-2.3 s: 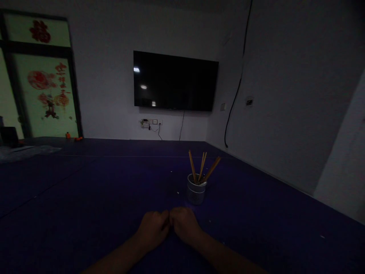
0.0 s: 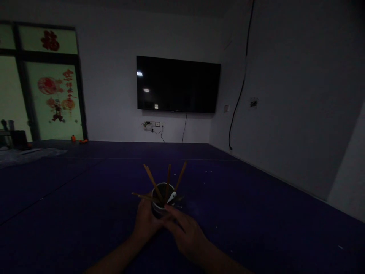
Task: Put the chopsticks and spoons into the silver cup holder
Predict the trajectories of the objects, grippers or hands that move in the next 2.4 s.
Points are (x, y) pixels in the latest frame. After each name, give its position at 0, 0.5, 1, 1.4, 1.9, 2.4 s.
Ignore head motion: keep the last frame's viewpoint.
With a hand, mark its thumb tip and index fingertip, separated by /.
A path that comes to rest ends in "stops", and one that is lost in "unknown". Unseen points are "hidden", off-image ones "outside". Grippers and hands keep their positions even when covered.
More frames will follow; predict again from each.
silver metal cup holder: (163, 201) (123, 183) (123, 183) (123, 182) (123, 187) (123, 187)
bunch of wooden chopsticks: (166, 183) (120, 168) (118, 168) (118, 168) (116, 166) (118, 162)
white ceramic spoon: (172, 197) (130, 174) (130, 174) (130, 173) (128, 173) hidden
right hand: (172, 227)/(161, 224) (168, 235)/(160, 234) (167, 239)/(159, 237) (167, 238)/(159, 237) (166, 240)/(159, 240) (166, 242)/(158, 240)

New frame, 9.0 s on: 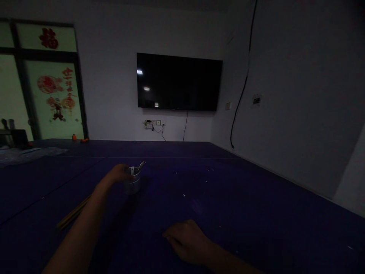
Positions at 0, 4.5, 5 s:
left hand: (134, 178)/(131, 173) (103, 193)/(101, 191) (125, 164)/(123, 161)

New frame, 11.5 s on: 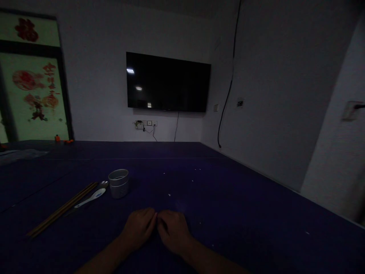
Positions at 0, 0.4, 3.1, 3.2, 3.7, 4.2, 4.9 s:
bunch of wooden chopsticks: (66, 208) (66, 208) hidden (61, 201) (51, 190) (114, 197) (122, 214)
right hand: (159, 221)/(157, 224) (159, 221)/(157, 226) (164, 226)/(155, 224) (164, 226)/(155, 224) (164, 226)/(155, 224) (158, 222)/(150, 211) (131, 257)/(137, 218)

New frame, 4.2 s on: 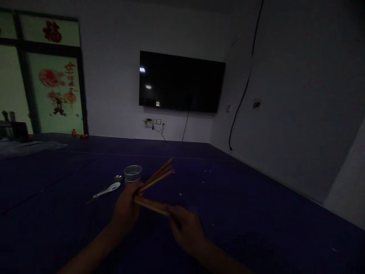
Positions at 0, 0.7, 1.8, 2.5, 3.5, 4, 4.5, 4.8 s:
bunch of wooden chopsticks: (151, 193) (150, 209) (150, 214) (149, 213) (148, 213) (148, 214) (149, 217) (150, 216)
left hand: (139, 193)/(142, 186) (157, 205)/(155, 206) (155, 207)/(157, 201) (156, 210)/(157, 201) (150, 197)/(155, 201) (151, 204)/(156, 203) (150, 208)/(155, 205) (151, 210)/(154, 211)
right hand: (170, 220)/(162, 208) (145, 251)/(149, 214) (150, 250)/(147, 219) (153, 243)/(149, 223) (147, 255)/(141, 236) (147, 254)/(141, 236) (148, 253)/(142, 243) (148, 252)/(143, 242)

